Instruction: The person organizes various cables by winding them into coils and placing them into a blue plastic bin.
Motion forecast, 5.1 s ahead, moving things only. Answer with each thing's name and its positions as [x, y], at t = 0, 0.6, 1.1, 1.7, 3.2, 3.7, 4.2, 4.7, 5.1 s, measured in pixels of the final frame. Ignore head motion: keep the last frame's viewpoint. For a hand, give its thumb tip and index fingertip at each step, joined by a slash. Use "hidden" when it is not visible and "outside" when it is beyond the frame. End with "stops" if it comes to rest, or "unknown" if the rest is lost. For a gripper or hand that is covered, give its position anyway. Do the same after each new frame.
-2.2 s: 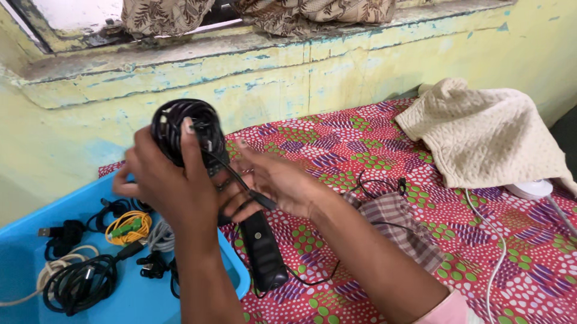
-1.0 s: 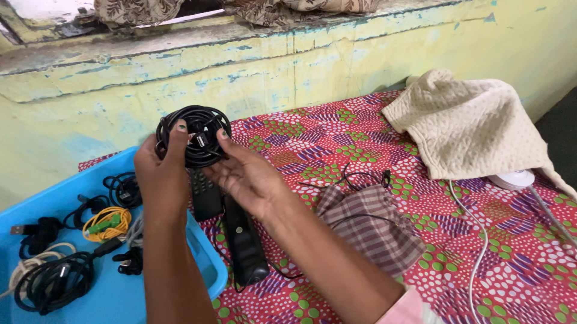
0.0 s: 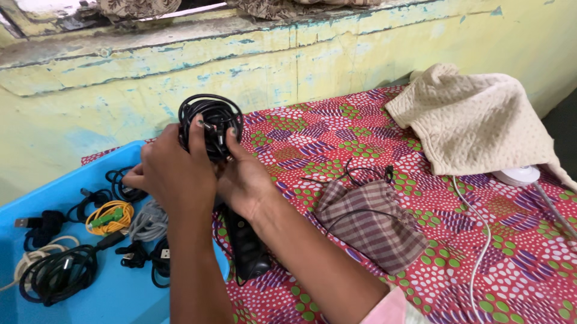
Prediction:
thick black coiled cable: [212, 127] [206, 123] [208, 122] [204, 125] [110, 294] [96, 302] [99, 320] [103, 321] [97, 308]
left hand: [197, 120]/[191, 139] [193, 123]/[190, 145] [199, 119]/[193, 138] [164, 120]/[188, 127] [74, 286]/[89, 309] [57, 292]/[59, 308] [69, 304]/[66, 315] [82, 307]/outside [80, 289]/[65, 298]
right hand: [232, 133]/[208, 136] [229, 124]/[202, 127] [229, 123]/[210, 124] [220, 114]/[208, 120] [140, 281]/[133, 250] [135, 294]/[118, 264] [148, 286]/[138, 277] [140, 298]/[143, 280] [136, 302]/[148, 282]

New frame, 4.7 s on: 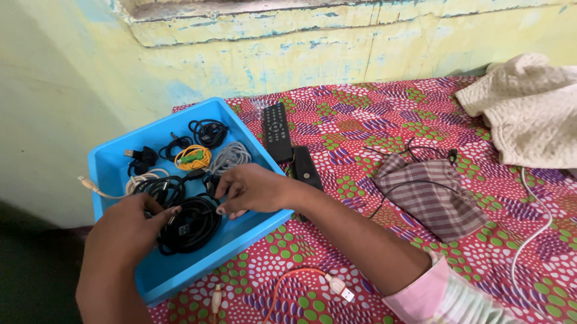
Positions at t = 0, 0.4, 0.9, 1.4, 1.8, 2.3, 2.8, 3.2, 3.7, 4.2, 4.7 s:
thick black coiled cable: [190, 224] [188, 212] [190, 212] [179, 213] [169, 213] stops
thin black wire: [411, 181] [411, 181] [411, 181] [411, 181] [411, 181] [391, 188] [390, 129] [395, 109] [357, 28] [345, 46] [355, 46]
left hand: [177, 211]/[157, 222] [177, 196]/[164, 202] [163, 182]/[153, 179] [256, 157]/[254, 142] [307, 133]/[303, 130] [356, 155]/[346, 143] [351, 124]/[339, 103] [349, 85]/[352, 75] [279, 35]/[290, 64] [288, 53]/[290, 80] [297, 53]/[297, 60]
right hand: [222, 212]/[222, 201] [219, 213]/[226, 202] [221, 216]/[223, 197] [276, 190]/[268, 171] [332, 144]/[323, 129] [377, 152]/[370, 144] [343, 110]/[342, 109] [372, 56]/[362, 49] [344, 41]/[330, 31] [318, 86]/[312, 87] [323, 87]/[312, 86]

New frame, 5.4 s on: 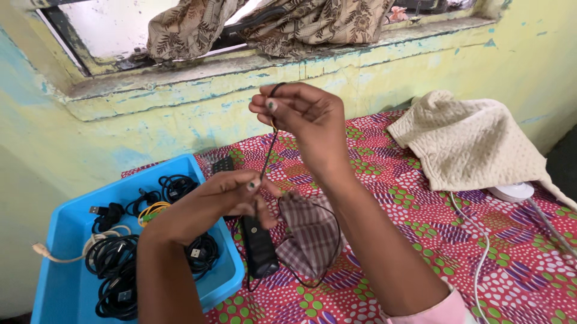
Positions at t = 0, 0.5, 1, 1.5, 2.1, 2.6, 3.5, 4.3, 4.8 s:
thin black wire: [271, 144] [245, 144] [220, 161] [214, 158] [197, 163] [205, 161] [246, 128] [220, 163] [254, 125]
left hand: [258, 183]/[275, 196] [188, 168]/[245, 153] [188, 144]/[211, 159] [196, 135]/[211, 144] [182, 124]/[198, 136] [179, 129]/[194, 141] [251, 186]/[262, 196] [204, 140]/[208, 149] [244, 158]/[250, 175]
right hand: [271, 102]/[265, 92] [258, 123]/[255, 122] [246, 168]/[236, 169] [246, 163]/[228, 162] [236, 178]/[216, 178] [231, 173]/[213, 170] [253, 129]/[248, 115] [231, 178]/[213, 175] [248, 135]/[238, 121]

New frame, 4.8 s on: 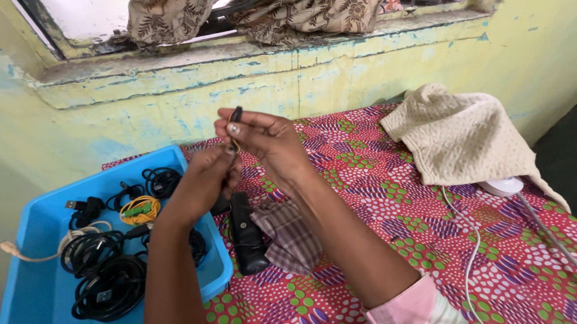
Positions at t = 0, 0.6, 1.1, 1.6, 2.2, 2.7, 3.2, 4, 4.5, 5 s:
thin black wire: [235, 118] [265, 108] [220, 157] [216, 157] [270, 95] [240, 128] [225, 151] [226, 137] [219, 150] [223, 124]
left hand: [230, 153]/[237, 170] [218, 143]/[239, 171] [180, 131]/[200, 147] [171, 128]/[187, 146] [265, 165]/[266, 186] [194, 129]/[206, 155] [197, 130]/[204, 153] [211, 166]/[215, 178] [195, 137]/[200, 158] [216, 143]/[224, 166]
right hand: [234, 128]/[224, 114] [260, 115]/[258, 101] [230, 160]/[214, 159] [226, 170]/[205, 161] [264, 105]/[261, 81] [243, 143]/[233, 135] [236, 161]/[211, 152] [233, 149]/[232, 149] [232, 150]/[206, 147] [225, 131]/[211, 114]

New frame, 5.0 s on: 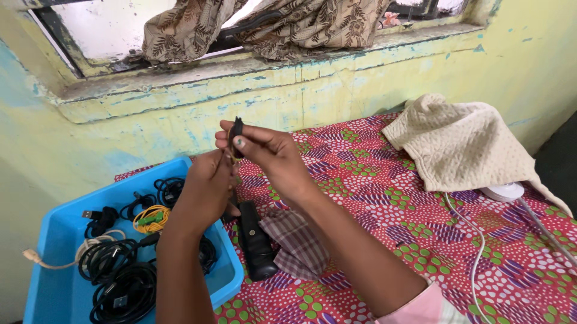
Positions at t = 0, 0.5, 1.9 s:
thin black wire: [236, 135] [249, 136] [237, 153]
left hand: [229, 153]/[237, 174] [249, 184]/[249, 197] [222, 156]/[234, 150]
right hand: [238, 142]/[225, 126] [254, 152]/[244, 135] [247, 148]/[228, 150]

